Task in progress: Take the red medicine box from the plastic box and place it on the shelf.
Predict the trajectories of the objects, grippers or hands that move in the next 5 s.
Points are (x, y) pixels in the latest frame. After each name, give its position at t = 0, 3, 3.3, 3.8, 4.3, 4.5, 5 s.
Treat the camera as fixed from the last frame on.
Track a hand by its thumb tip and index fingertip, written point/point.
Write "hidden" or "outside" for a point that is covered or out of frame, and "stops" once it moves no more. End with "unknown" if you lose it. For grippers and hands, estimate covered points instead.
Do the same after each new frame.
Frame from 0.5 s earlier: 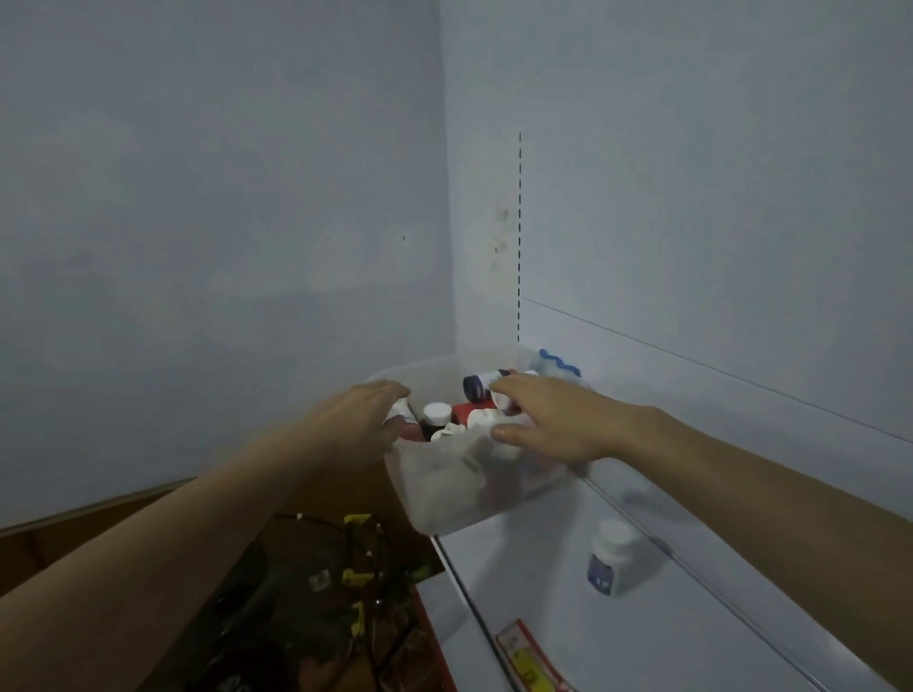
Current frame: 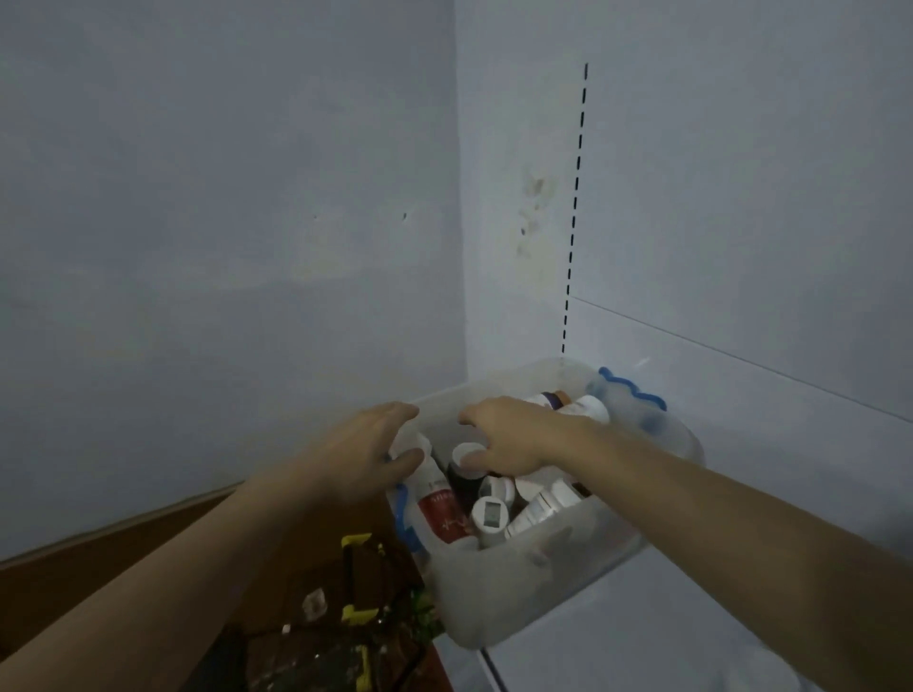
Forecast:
dark bottle with red label and white cap: (468, 469) outside hidden outside outside outside outside

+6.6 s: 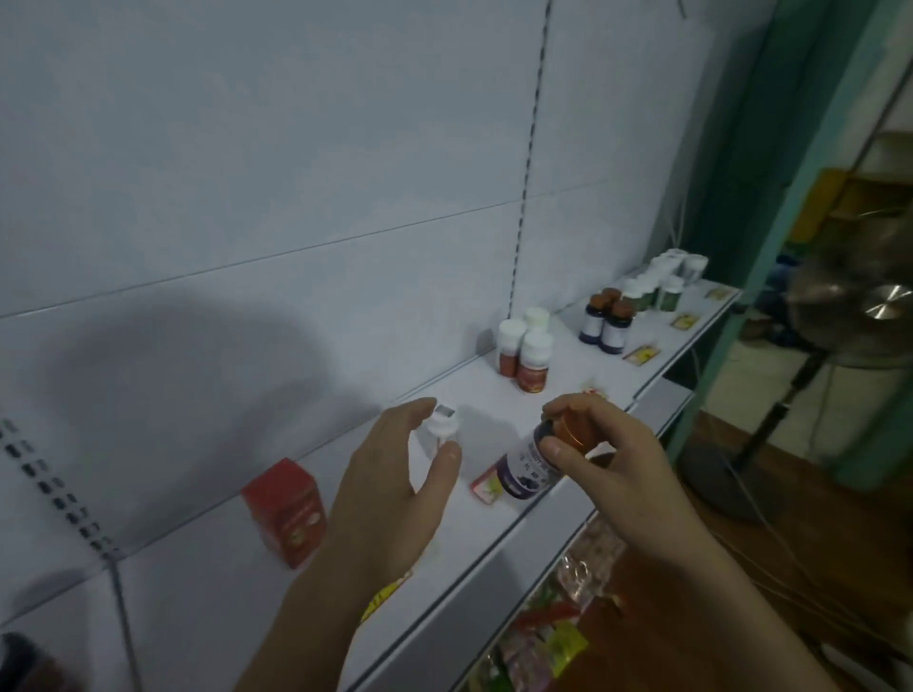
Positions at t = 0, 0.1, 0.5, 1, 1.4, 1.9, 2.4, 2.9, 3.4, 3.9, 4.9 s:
purple bottle with orange cap: (542, 458) (611, 439) (742, 367) (693, 298) (663, 293) (658, 296) (663, 293) (681, 281) hidden hidden hidden
left hand: (450, 439)/(440, 399) (522, 409)/(511, 378) (658, 357)/(650, 337) (634, 331)/(611, 313) (638, 358)/(578, 330) (640, 360)/(577, 329) (636, 360)/(576, 332) (615, 343)/(537, 318) outside unknown
right hand: (548, 441)/(547, 412) (611, 428)/(610, 400) (734, 367)/(733, 339) (685, 299)/(679, 280) (647, 305)/(633, 290) (635, 311)/(618, 300) (641, 309)/(621, 295) (598, 302)/(567, 280) (423, 640)/(270, 560) unknown

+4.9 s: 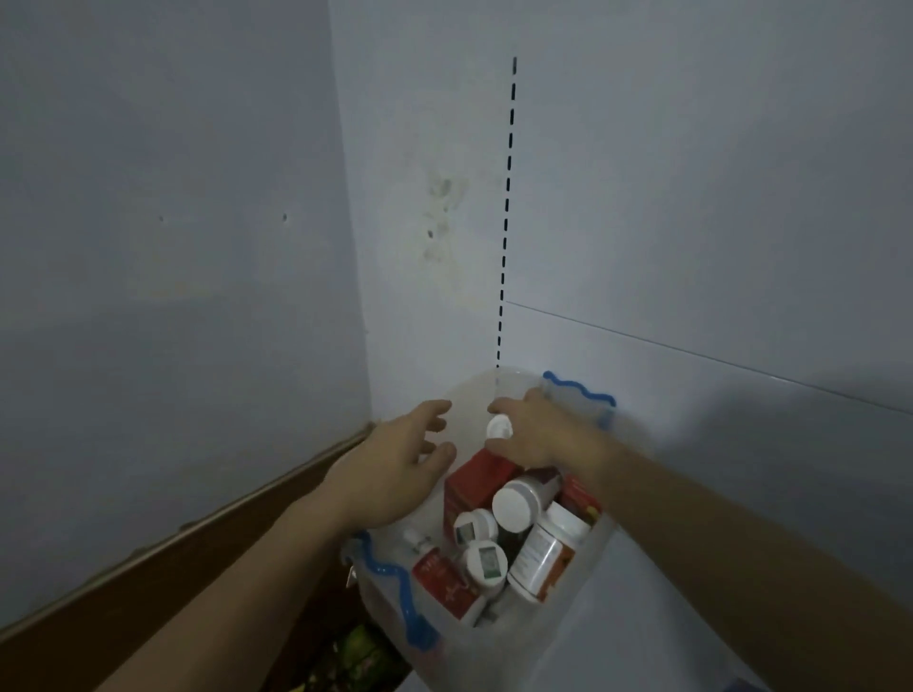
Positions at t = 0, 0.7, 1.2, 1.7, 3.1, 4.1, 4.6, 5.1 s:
white bottle with printed white label: (499, 429) (409, 409) (398, 423) (402, 425) hidden hidden hidden hidden
red medicine box: (476, 482) (476, 482) (465, 494) (463, 467) hidden hidden hidden hidden
left hand: (457, 444)/(455, 398) (419, 388)/(420, 369) (429, 401)/(418, 381) (428, 403)/(422, 381) unknown
right hand: (483, 441)/(489, 406) (489, 428)/(485, 398) (497, 496)/(441, 469) (476, 474)/(450, 424) unknown

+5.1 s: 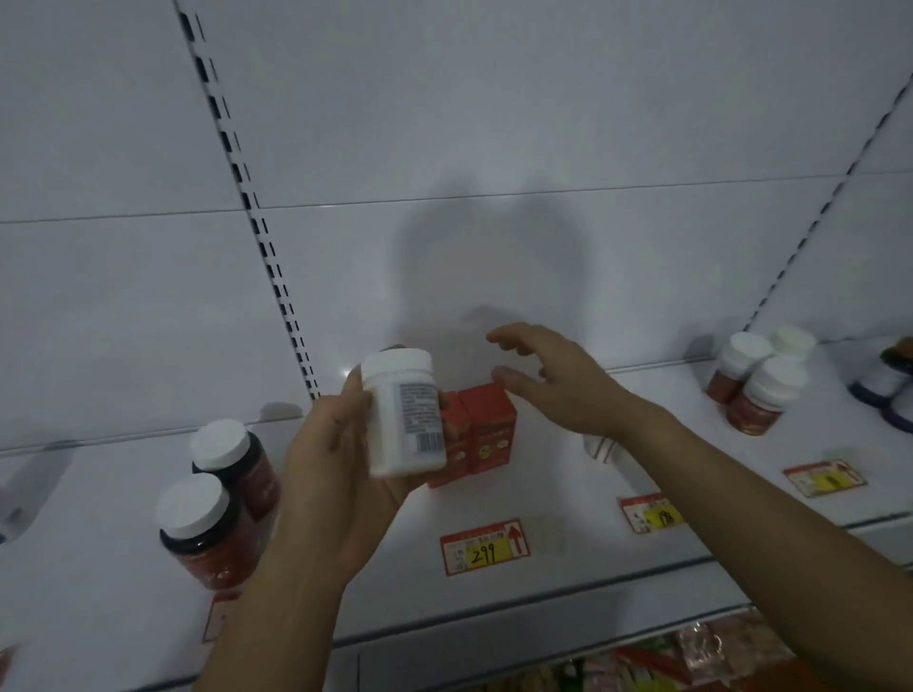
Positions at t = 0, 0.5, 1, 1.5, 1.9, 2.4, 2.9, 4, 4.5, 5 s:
white bottle with printed white label: (402, 412) (824, 474) outside outside outside outside outside outside hidden hidden
left hand: (382, 394)/(417, 359) (819, 530)/(796, 392) outside outside outside outside outside outside outside unknown
right hand: (494, 371)/(488, 338) (818, 441)/(788, 405) outside outside outside outside outside outside outside outside

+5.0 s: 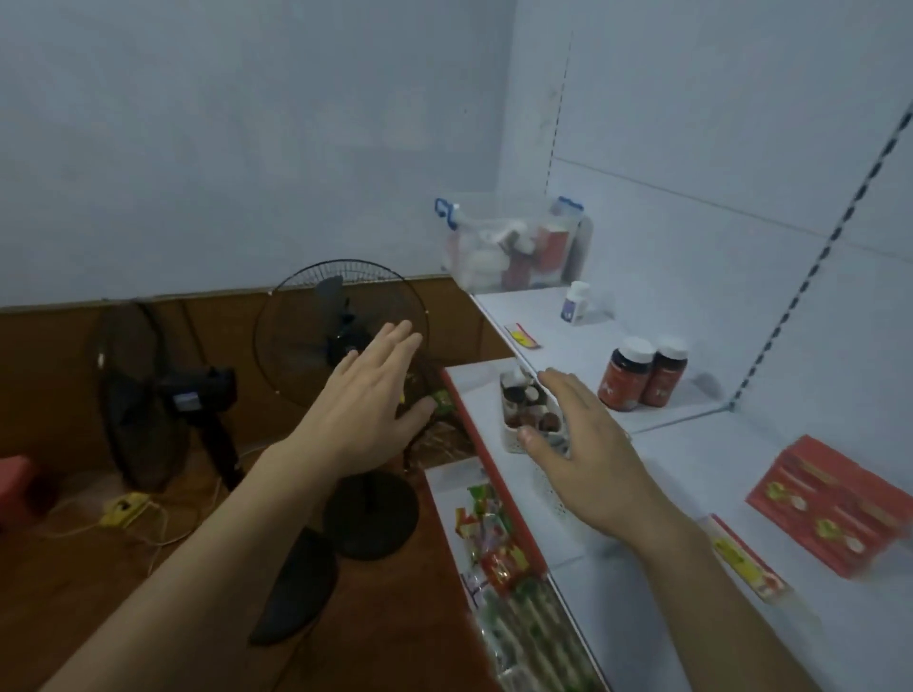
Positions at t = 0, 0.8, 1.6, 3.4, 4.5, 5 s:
white bottle with green label: hidden hidden (453, 191) hidden hidden outside
white bottle with red label: hidden (455, 207) (455, 207) (587, 224) outside hidden
left hand: (439, 396)/(421, 326) (417, 216)/(418, 190) (447, 185)/(454, 178) unknown
right hand: (523, 424)/(541, 365) (464, 214)/(468, 204) (460, 194)/(465, 195) (592, 228)/(613, 225) outside unknown

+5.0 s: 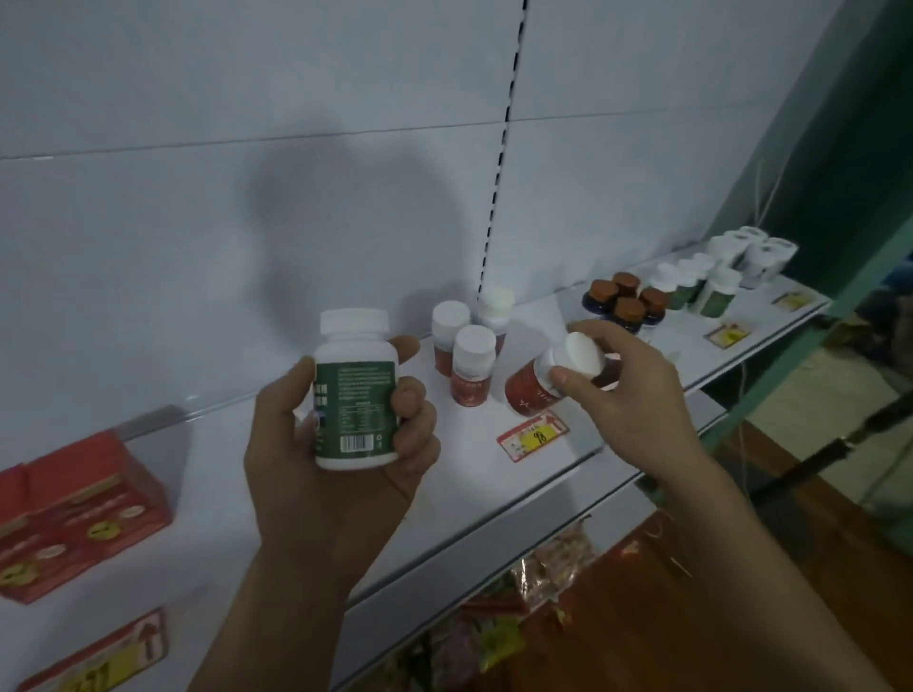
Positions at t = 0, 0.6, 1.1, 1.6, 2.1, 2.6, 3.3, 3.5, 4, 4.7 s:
white bottle with green label: (355, 390) (528, 304) (642, 290) (814, 303) (772, 266) (764, 277) (819, 243) hidden hidden hidden
white bottle with red label: (551, 375) (508, 353) (503, 353) (499, 353) (499, 353) (499, 353) (499, 353) (499, 353) hidden hidden
left hand: (334, 363)/(412, 342) (429, 325)/(481, 312) (577, 313)/(596, 302) (764, 334)/(754, 322) (718, 361)/(702, 335) (708, 357)/(694, 335) (705, 289)/(676, 265) (561, 350)/(504, 309) unknown
right hand: (554, 368)/(570, 328) (508, 351)/(506, 311) (626, 290)/(612, 285) (794, 291)/(773, 279) (723, 288)/(706, 269) (714, 295)/(695, 276) (646, 224)/(620, 213) (548, 267)/(509, 238) unknown

